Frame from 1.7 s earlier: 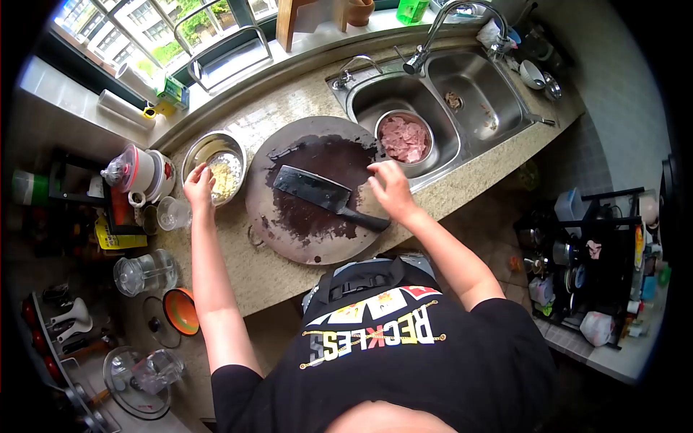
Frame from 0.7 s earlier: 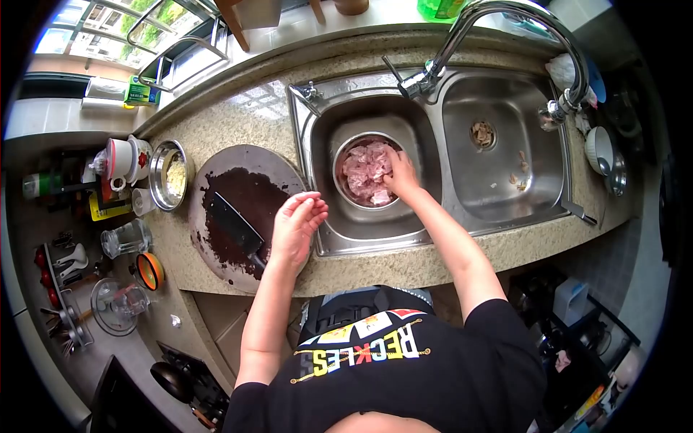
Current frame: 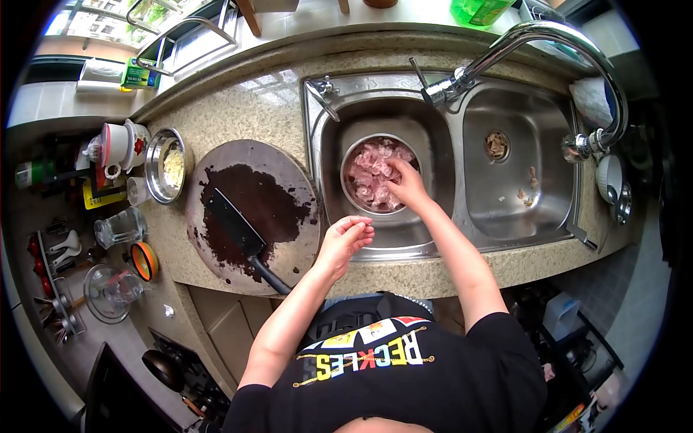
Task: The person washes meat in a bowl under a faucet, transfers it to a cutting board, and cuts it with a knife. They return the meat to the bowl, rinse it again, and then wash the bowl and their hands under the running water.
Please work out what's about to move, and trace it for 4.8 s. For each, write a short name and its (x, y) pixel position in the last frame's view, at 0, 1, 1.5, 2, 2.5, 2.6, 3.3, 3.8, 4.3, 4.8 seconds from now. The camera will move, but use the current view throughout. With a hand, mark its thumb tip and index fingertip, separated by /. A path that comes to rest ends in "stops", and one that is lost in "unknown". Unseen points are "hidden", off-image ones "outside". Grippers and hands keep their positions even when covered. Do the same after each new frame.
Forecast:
right hand: (386, 185)/(389, 154) (372, 185)/(368, 156) (391, 180)/(383, 169) (373, 171)/(366, 162) (372, 191)/(364, 158) (373, 184)/(363, 159) (378, 192)/(367, 172) (383, 178)/(377, 161) (371, 170)/(373, 145) (379, 184)/(363, 159)

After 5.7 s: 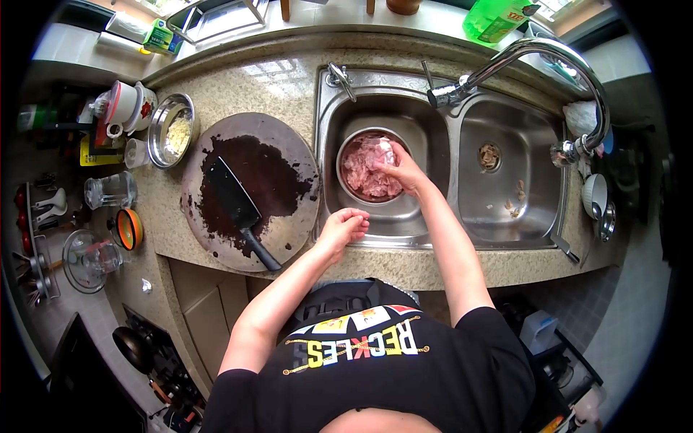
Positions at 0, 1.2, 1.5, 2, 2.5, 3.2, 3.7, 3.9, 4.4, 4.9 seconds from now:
chrome gooseneck faucet spout: (552, 48) (552, 48) (552, 48) (552, 48) (564, 59) (562, 66) (563, 61) (558, 54) stops
left hand: (362, 217)/(367, 216) (371, 189)/(373, 180) (368, 170)/(374, 171) (383, 138)/(400, 141) (466, 160)/(468, 152) (523, 155)/(529, 166) (509, 176)/(507, 164) (465, 146)/(457, 128) (452, 82)/(420, 54) (379, 180)/(380, 168)
right hand: (380, 167)/(381, 145) (403, 168)/(402, 155) (433, 137)/(433, 124) (425, 116)/(426, 85) (570, 158)/(581, 148) (526, 186)/(547, 173) (522, 186)/(540, 176) (514, 180)/(513, 168) (493, 177)/(487, 166) (391, 190)/(396, 178)

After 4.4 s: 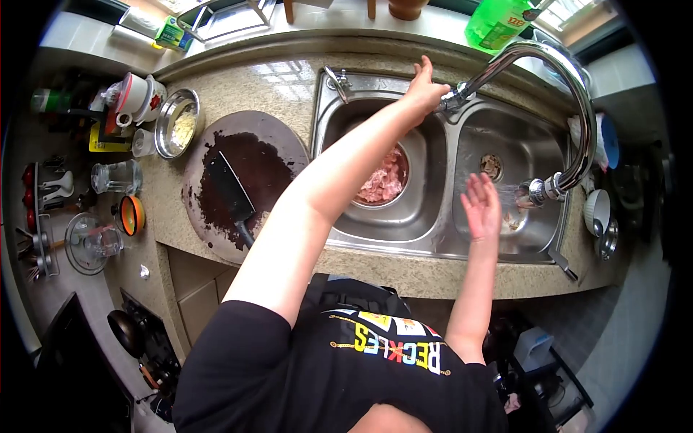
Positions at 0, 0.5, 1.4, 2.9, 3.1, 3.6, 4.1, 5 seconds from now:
steel bowl of raw meat: (379, 176) (372, 170) (379, 192) (382, 184) (382, 179) (388, 182) (375, 199) (377, 173)
chrome gooseneck faucet spout: (554, 57) (554, 57) (554, 57) (554, 57) (554, 57) (554, 57) (559, 74) (532, 48)
left hand: (448, 88)/(418, 59) (371, 183)/(373, 171) (370, 223)/(362, 182) (398, 197)/(372, 159) (363, 187)/(342, 157) (362, 208)/(367, 192) (345, 222)/(351, 206) (361, 199)/(360, 182)
right hand: (488, 185)/(483, 175) (387, 194)/(393, 183) (411, 208)/(409, 201) (410, 191)/(410, 185) (411, 197)/(409, 189) (465, 204)/(473, 192) (483, 232)/(509, 195) (407, 88)/(418, 66)

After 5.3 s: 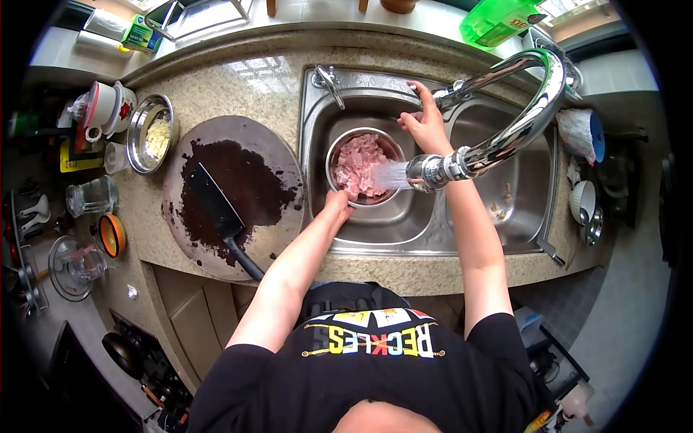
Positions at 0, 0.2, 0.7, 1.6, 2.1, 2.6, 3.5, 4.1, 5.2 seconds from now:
left hand: (352, 198)/(348, 181) (355, 193)/(350, 180) (352, 191)/(324, 173) (365, 165)/(354, 163) (354, 170)/(354, 167) (386, 167)/(383, 161) (351, 215)/(355, 207) (366, 194)/(368, 183) (366, 180)/(369, 177)
right hand: (405, 115)/(410, 86) (400, 128)/(414, 101) (360, 184)/(365, 152) (371, 162)/(374, 156) (368, 187)/(369, 172) (373, 185)/(377, 169) (362, 190)/(362, 176) (369, 199)/(371, 183) (377, 188)/(378, 182)

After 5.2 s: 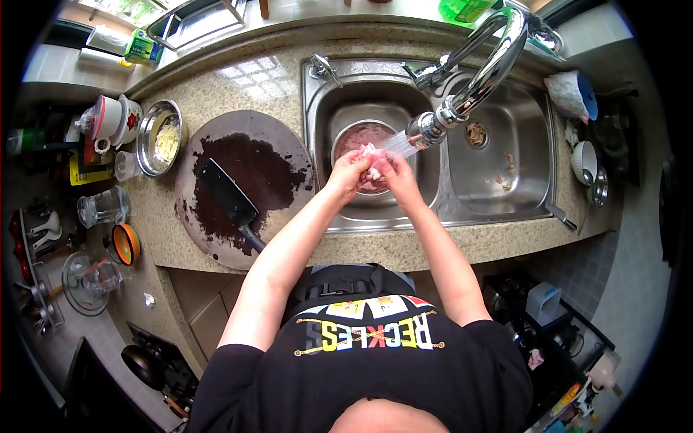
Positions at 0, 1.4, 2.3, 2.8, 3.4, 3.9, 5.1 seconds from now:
raw meat piece: (372, 160) (345, 153) (366, 165) (373, 167) (368, 170) (377, 157) (376, 156)
left hand: (370, 155)/(373, 153) (350, 155)/(346, 142) (366, 157)/(369, 159) (372, 159)/(373, 161) (361, 152)/(369, 168) (379, 160)/(376, 158) (379, 160)/(376, 164)
right hand: (381, 161)/(382, 156) (379, 164)/(377, 152) (376, 174)/(375, 167) (378, 181)/(381, 175) (387, 152)/(384, 151) (389, 154)/(382, 144) (386, 151)/(385, 144)

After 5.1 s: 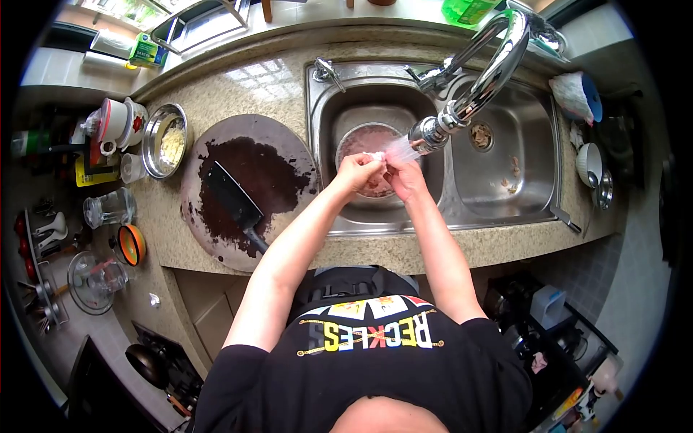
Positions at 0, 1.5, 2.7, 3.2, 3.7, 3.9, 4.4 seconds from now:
black cleaver: (237, 202) (237, 202) (229, 199) (258, 214) (311, 195) (297, 185) (266, 132)
raw meat piece: (380, 160) (385, 164) (279, 166) (275, 169) (271, 169) (274, 167) (262, 171)
left hand: (383, 164)/(380, 168) (396, 156)/(392, 160) (281, 161)/(265, 178) (252, 154)/(244, 163) (275, 170)/(263, 165) (277, 172)/(262, 175) (274, 173)/(263, 181)
right hand: (390, 155)/(389, 148) (405, 92)/(401, 82) (250, 253)/(246, 225) (291, 242)/(284, 221) (326, 235)/(325, 211) (310, 222)/(312, 200) (277, 169)/(283, 160)

